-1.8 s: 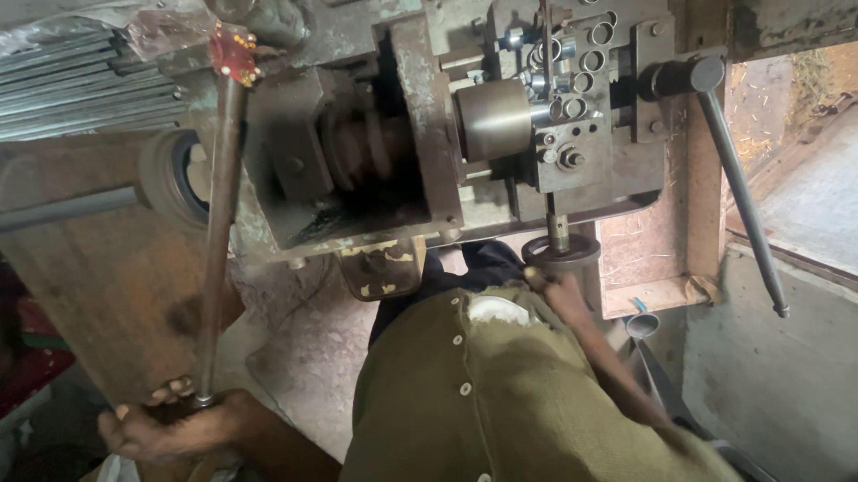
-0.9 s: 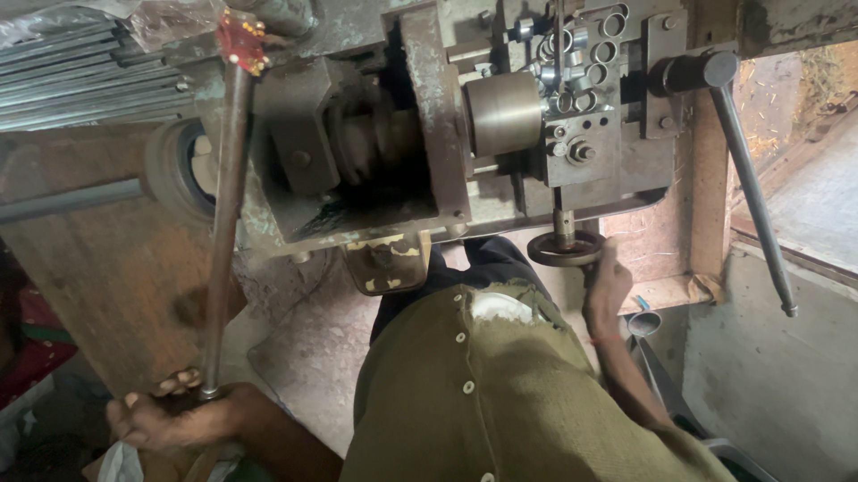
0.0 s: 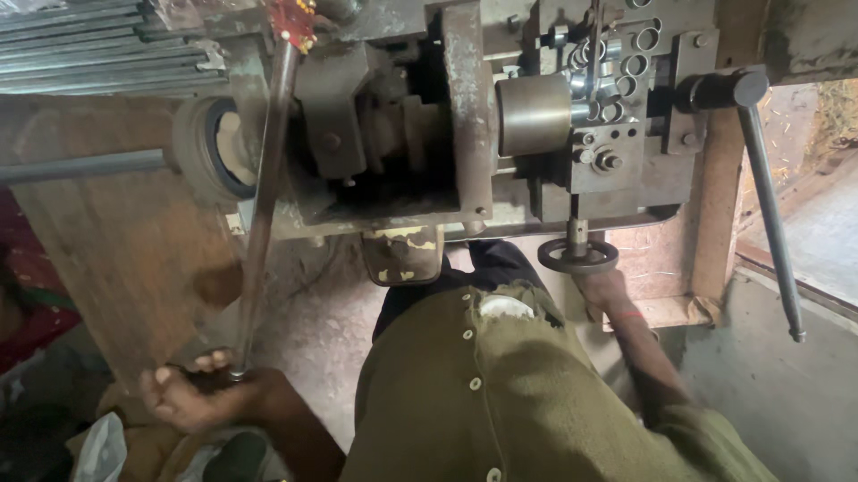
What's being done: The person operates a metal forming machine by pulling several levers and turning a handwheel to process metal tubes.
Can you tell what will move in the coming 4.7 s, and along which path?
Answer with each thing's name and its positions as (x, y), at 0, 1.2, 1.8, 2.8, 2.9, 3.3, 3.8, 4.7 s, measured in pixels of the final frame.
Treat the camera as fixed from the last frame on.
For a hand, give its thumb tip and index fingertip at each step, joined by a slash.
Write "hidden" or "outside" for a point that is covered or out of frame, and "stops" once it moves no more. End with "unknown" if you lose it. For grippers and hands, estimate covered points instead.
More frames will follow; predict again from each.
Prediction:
long metal lever with red cloth: (264, 208) (247, 215) (247, 217) (244, 214) (243, 213) (243, 216) (241, 214) (256, 214)
left hand: (179, 359)/(153, 361) (170, 378)/(145, 368) (176, 369)/(144, 370) (173, 364)/(142, 369) (175, 363)/(139, 370) (174, 370)/(142, 368) (153, 382)/(138, 361) (192, 367)/(158, 371)
right hand: (567, 265)/(563, 254) (633, 251)/(594, 256) (546, 257)/(542, 252) (584, 265)/(577, 257) (551, 267)/(551, 258) (627, 256)/(590, 256) (637, 250)/(594, 270) (561, 255)/(562, 252)

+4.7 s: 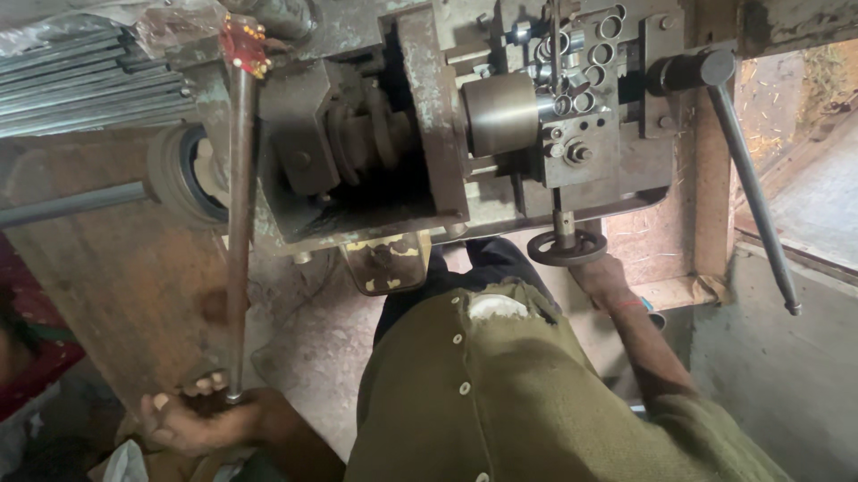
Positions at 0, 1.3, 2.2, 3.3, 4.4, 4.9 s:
left hand: (184, 389)/(150, 395) (162, 395)/(136, 387) (186, 382)/(147, 392) (162, 383)/(132, 387) (165, 379)/(133, 389) (176, 379)/(135, 389)
right hand: (555, 251)/(557, 248) (624, 241)/(588, 267) (547, 257)/(543, 252) (620, 244)/(587, 248) (574, 264)/(567, 274) (543, 260)/(545, 263)

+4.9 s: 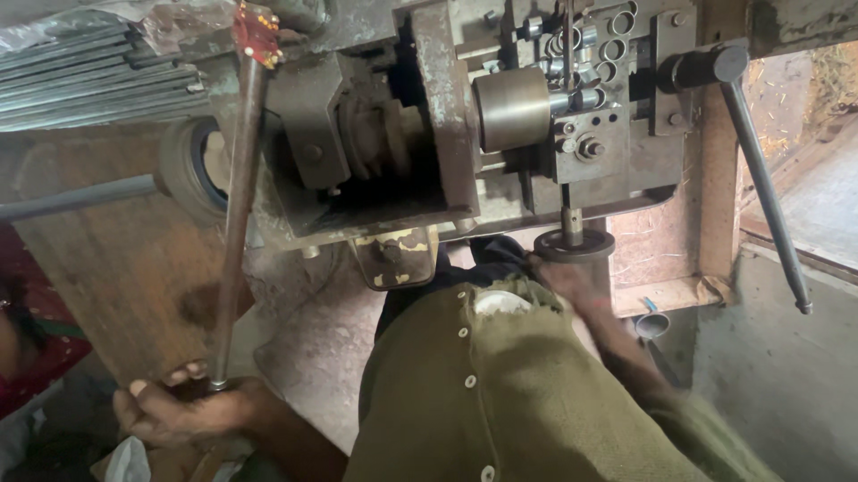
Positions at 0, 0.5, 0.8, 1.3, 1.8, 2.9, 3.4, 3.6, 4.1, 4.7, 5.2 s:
left hand: (179, 377)/(138, 386) (167, 376)/(132, 389) (168, 379)/(136, 385) (168, 380)/(141, 386) (169, 377)/(139, 385) (168, 383)/(137, 391) (159, 394)/(139, 381) (146, 398)/(133, 382) (169, 383)/(140, 389) (178, 380)/(144, 391) (157, 387)/(129, 386)
right hand: (545, 260)/(547, 263) (551, 264)/(546, 271) (617, 247)/(583, 246) (610, 247)/(580, 270) (580, 268)/(576, 280) (574, 259)/(563, 265) (629, 245)/(589, 263) (633, 242)/(593, 267) (572, 255)/(570, 254) (540, 256)/(545, 250) (544, 270)/(542, 272)

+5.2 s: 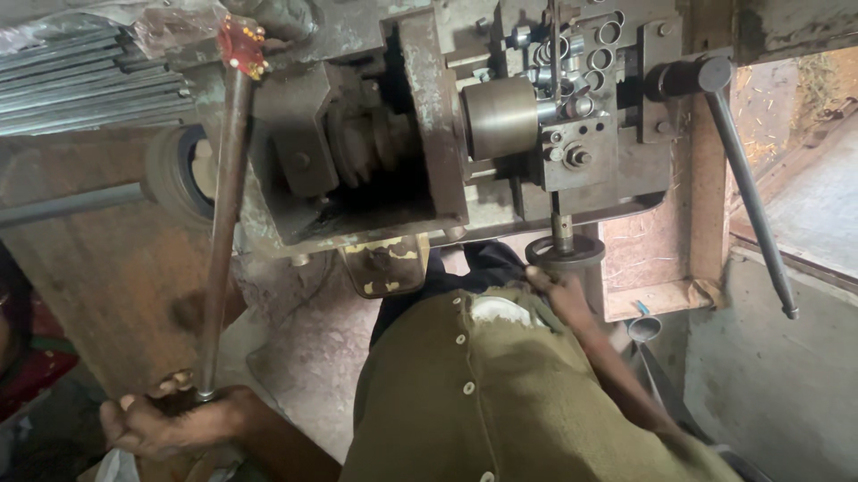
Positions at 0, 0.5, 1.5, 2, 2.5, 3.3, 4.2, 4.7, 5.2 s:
left hand: (149, 391)/(120, 390) (152, 386)/(125, 391) (158, 381)/(127, 389) (169, 384)/(127, 394) (161, 382)/(126, 395) (159, 387)/(131, 391) (189, 382)/(147, 397) (157, 385)/(143, 391) (157, 385)/(128, 392)
right hand: (540, 270)/(538, 271) (623, 247)/(584, 253) (558, 275)/(554, 282) (538, 270)/(537, 268) (562, 262)/(555, 267) (622, 241)/(586, 271) (555, 252)/(549, 244) (559, 260)/(552, 250) (618, 246)/(581, 257)

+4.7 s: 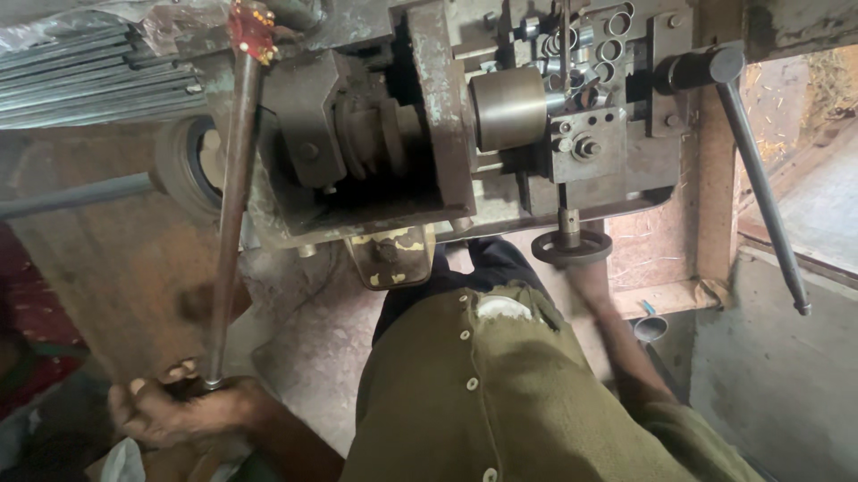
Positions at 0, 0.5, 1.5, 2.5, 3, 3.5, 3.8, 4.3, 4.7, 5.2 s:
left hand: (163, 373)/(148, 379) (163, 373)/(134, 378) (170, 376)/(136, 377) (163, 373)/(131, 378) (166, 374)/(137, 379) (163, 374)/(137, 377) (172, 373)/(138, 377) (182, 374)/(146, 384) (161, 375)/(139, 378) (157, 379)/(135, 381)
right hand: (563, 260)/(557, 250) (623, 245)/(586, 256) (578, 253)/(573, 258) (547, 263)/(542, 257) (628, 245)/(586, 256) (619, 244)/(585, 272) (538, 250)/(538, 252) (557, 253)/(554, 248) (576, 266)/(565, 264) (602, 253)/(574, 258)

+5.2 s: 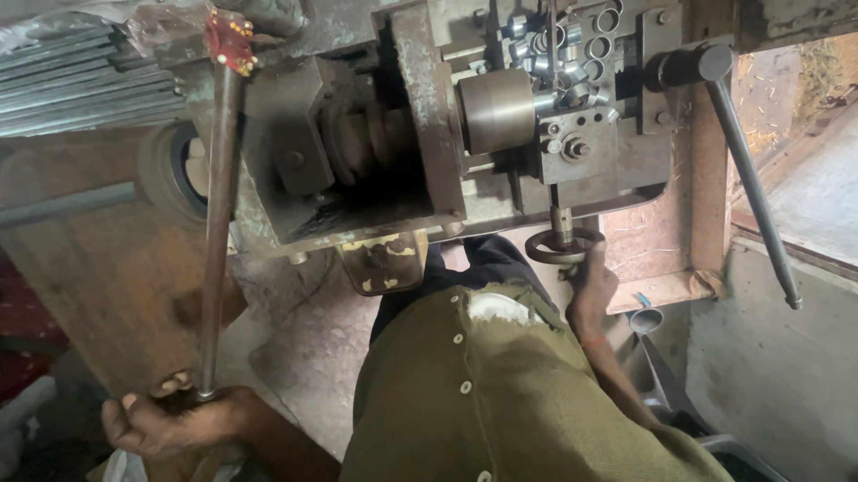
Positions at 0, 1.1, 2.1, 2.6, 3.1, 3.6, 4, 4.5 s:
left hand: (150, 391)/(128, 395) (159, 389)/(128, 394) (157, 387)/(122, 395) (156, 385)/(125, 393) (160, 388)/(133, 395) (175, 400)/(139, 393) (168, 386)/(132, 400) (158, 386)/(126, 394)
right hand: (598, 248)/(570, 254) (572, 250)/(568, 257) (540, 258)/(538, 258) (623, 240)/(584, 249) (564, 253)/(557, 264) (542, 269)/(540, 272) (536, 260)/(537, 259) (543, 260)/(537, 267)

